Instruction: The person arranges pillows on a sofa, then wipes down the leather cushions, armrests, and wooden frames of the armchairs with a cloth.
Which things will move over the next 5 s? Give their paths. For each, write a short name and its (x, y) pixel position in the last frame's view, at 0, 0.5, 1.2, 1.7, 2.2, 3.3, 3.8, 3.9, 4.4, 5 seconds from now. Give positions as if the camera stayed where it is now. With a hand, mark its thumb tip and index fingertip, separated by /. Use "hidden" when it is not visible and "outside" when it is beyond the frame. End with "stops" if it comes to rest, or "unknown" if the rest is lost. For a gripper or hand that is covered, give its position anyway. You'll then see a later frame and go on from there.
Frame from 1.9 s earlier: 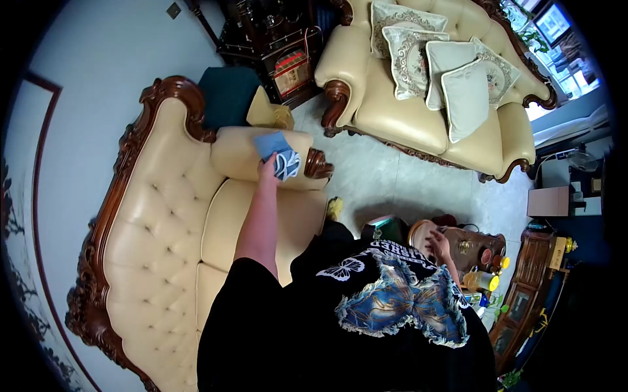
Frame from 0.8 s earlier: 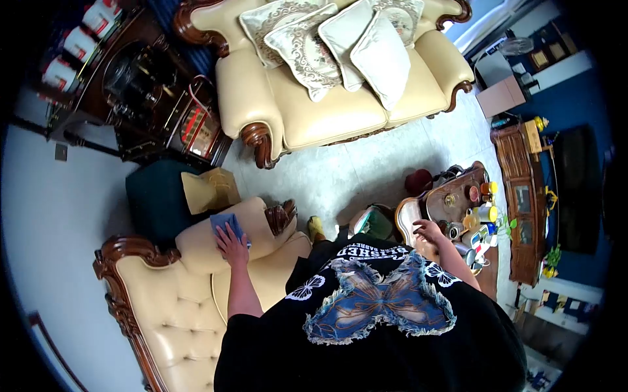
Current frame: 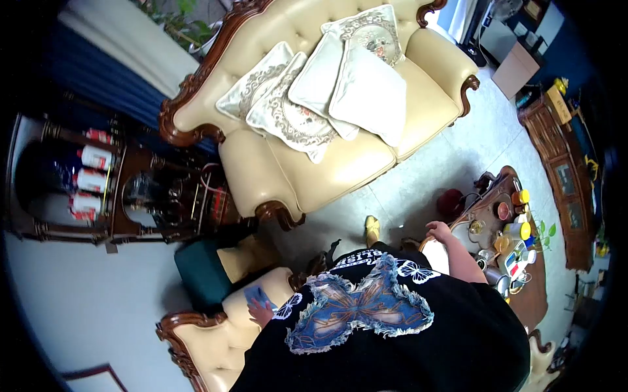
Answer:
blue cloth: (258, 298) hidden hidden (220, 226) stops
floral embroidered pillow: (371, 94) (371, 94) (373, 111) (408, 127) (416, 108) (294, 191) (309, 268) (315, 278) (340, 330) (362, 318)
left hand: (265, 298)/(249, 293) (264, 224)/(256, 215) (344, 153)/(336, 155) (436, 180)/(436, 179) (438, 127)/(424, 112) (238, 300)/(210, 298) (298, 291)/(300, 259) (296, 288)/(296, 266) (342, 340)/(328, 326) (426, 349)/(389, 345)
right hand: (430, 233)/(426, 226) (434, 251)/(432, 246) (448, 232)/(447, 226) (408, 146)/(420, 128) (431, 117)/(418, 114) (338, 120)/(324, 128) (316, 142)/(308, 149) (303, 147)/(297, 154) (371, 270)/(356, 296) (273, 259)/(251, 261)

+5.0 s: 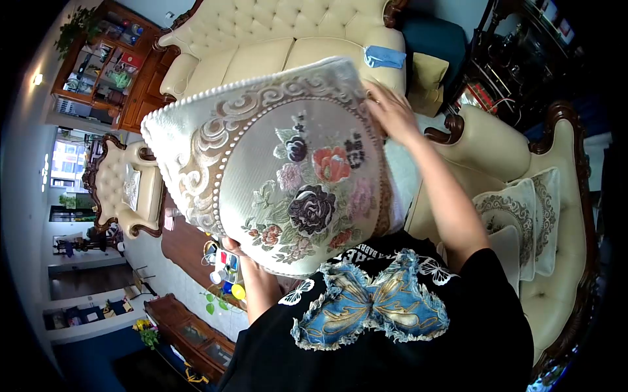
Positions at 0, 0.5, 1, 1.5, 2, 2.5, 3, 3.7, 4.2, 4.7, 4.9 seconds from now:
floral embroidered pillow: (285, 171) (288, 171) (382, 135) (406, 154) (398, 162) (331, 159) (321, 169) (261, 145) (270, 61) (294, 14) (305, 4)
floral embroidered pillow: (504, 260) (504, 260) (504, 260) (504, 260) (504, 260) (488, 263) (456, 241) (460, 130) outside (421, 9) (423, 9)
left hand: (224, 232)/(239, 194) (245, 229)/(263, 190) (265, 173)/(231, 147) (310, 138)/(311, 131) (334, 138)/(345, 140) (301, 145)/(303, 145) (292, 157)/(291, 158) (254, 157)/(247, 156) (261, 58)/(254, 56) (287, 11)/(291, 6) (301, 4)/outside
right hand: (366, 100)/(366, 79) (403, 173)/(400, 173) (468, 157)/(444, 144) (488, 184)/(460, 159) (447, 191)/(455, 183) (496, 268)/(517, 262) (460, 258)/(468, 247) (497, 166)/(505, 160) (464, 35)/(468, 28) (467, 42)/(481, 39) (461, 36)/(476, 33)

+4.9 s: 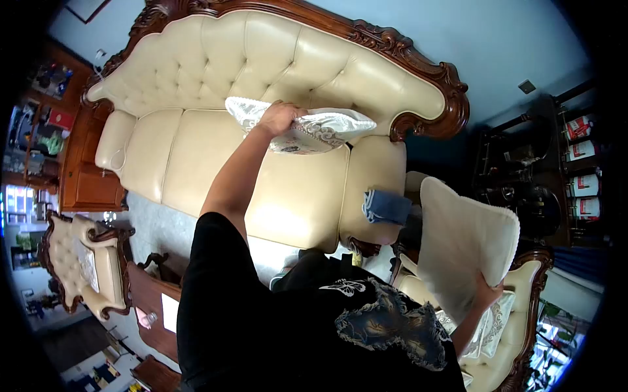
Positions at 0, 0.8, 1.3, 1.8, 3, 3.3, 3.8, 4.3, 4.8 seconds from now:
floral embroidered pillow: (302, 126) (314, 102) (321, 127) stops
floral embroidered pillow: (464, 245) (455, 249) (363, 271) (252, 297) outside (202, 388) (174, 337) (162, 376) outside
left hand: (295, 124)/(305, 117) (318, 103)/(315, 82) (290, 190)/(328, 201) (230, 293)/(226, 278) (227, 316)/(221, 310) (218, 360)/(191, 357) (157, 336)/(142, 314) (158, 327)/(163, 313) (135, 350)/(136, 333)
right hand: (479, 272)/(494, 267) (467, 276)/(484, 271) (396, 285)/(394, 286) (337, 290)/(325, 287) (268, 313)/(253, 307) (245, 309)/(232, 298) (229, 272)/(215, 255) (250, 257)/(232, 242) (188, 178)/(194, 175)

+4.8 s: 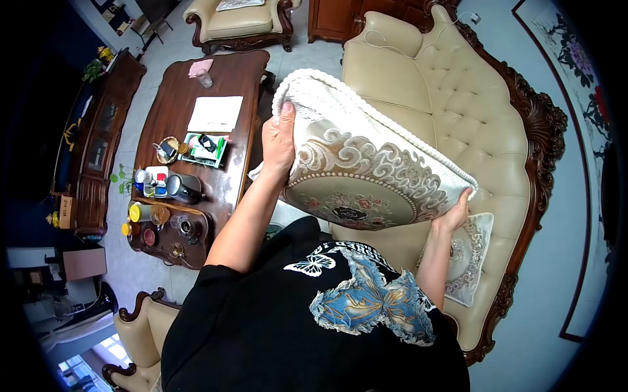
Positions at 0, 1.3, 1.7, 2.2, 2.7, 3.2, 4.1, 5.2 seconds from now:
floral embroidered pillow: (463, 257) (463, 257) (463, 257) (463, 257) (463, 257) (463, 257) (463, 257) (440, 229)
floral embroidered pillow: (363, 162) (342, 27) (362, 43) (382, 47) (384, 57) (424, 89) (452, 99) (457, 129)
left hand: (288, 104)/(308, 106) (336, 18)/(342, 4) outside (322, 36)/(324, 46) (354, 26)/(355, 34) (425, 57)/(422, 62) (447, 92)/(462, 95) (339, 84)/(344, 84)
right hand: (470, 187)/(460, 182) (410, 26)/(395, 21) (418, 32)/(405, 30) (427, 51)/(418, 48) (422, 73)/(420, 75) (440, 134)/(443, 135) (405, 149)/(415, 158) (454, 229)/(477, 234)

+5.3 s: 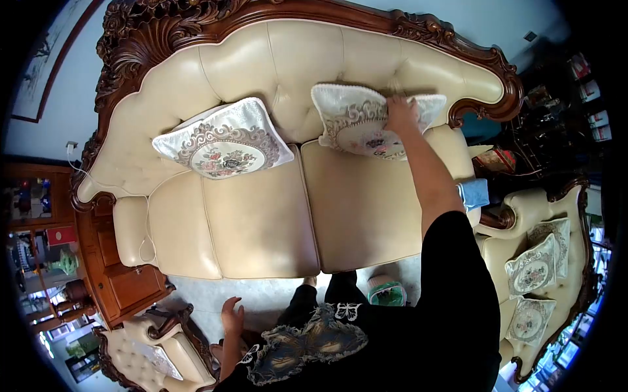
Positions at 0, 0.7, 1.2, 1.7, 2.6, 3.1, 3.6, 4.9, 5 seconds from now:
floral embroidered pillow: (375, 122) (362, 125) (361, 110) stops
floral embroidered pillow: (532, 269) (532, 269) (532, 269) (532, 269) (532, 269) (532, 269) (539, 258) (573, 286) (582, 283)
left hand: (241, 308)/(239, 300) (255, 309)/(253, 303) (252, 304)/(251, 297) (277, 256)/(281, 253) (453, 272)/(453, 269) (510, 271)/(508, 272) (548, 226)/(551, 218) (585, 273)/(580, 277) (589, 268)/(587, 271)
right hand: (386, 129)/(387, 97) (378, 108)/(370, 99) (383, 156)/(389, 131) (391, 339)/(392, 335) (407, 346)/(408, 342) (400, 335)/(400, 332) (463, 336)/(461, 334) (523, 299)/(521, 297) (500, 303)/(492, 303)

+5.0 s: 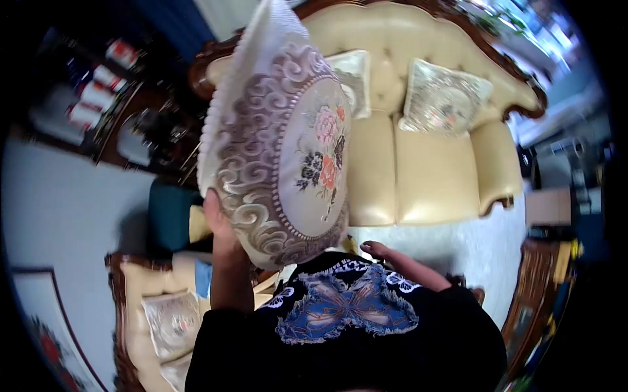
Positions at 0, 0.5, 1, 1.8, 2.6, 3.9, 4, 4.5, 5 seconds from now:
floral embroidered pillow: (280, 147) (248, 260) (210, 314) (214, 357) (212, 383) (207, 386) (221, 389) outside outside
left hand: (195, 200)/(226, 164) (208, 349)/(209, 325) outside outside outside outside outside outside outside
right hand: (358, 245)/(361, 246) (302, 208)/(294, 206) (232, 343)/(208, 327) (203, 373)/(191, 364) (189, 371)/(184, 369) (181, 377)/(180, 377) (181, 363)/(182, 359) outside (270, 263)/(271, 262)

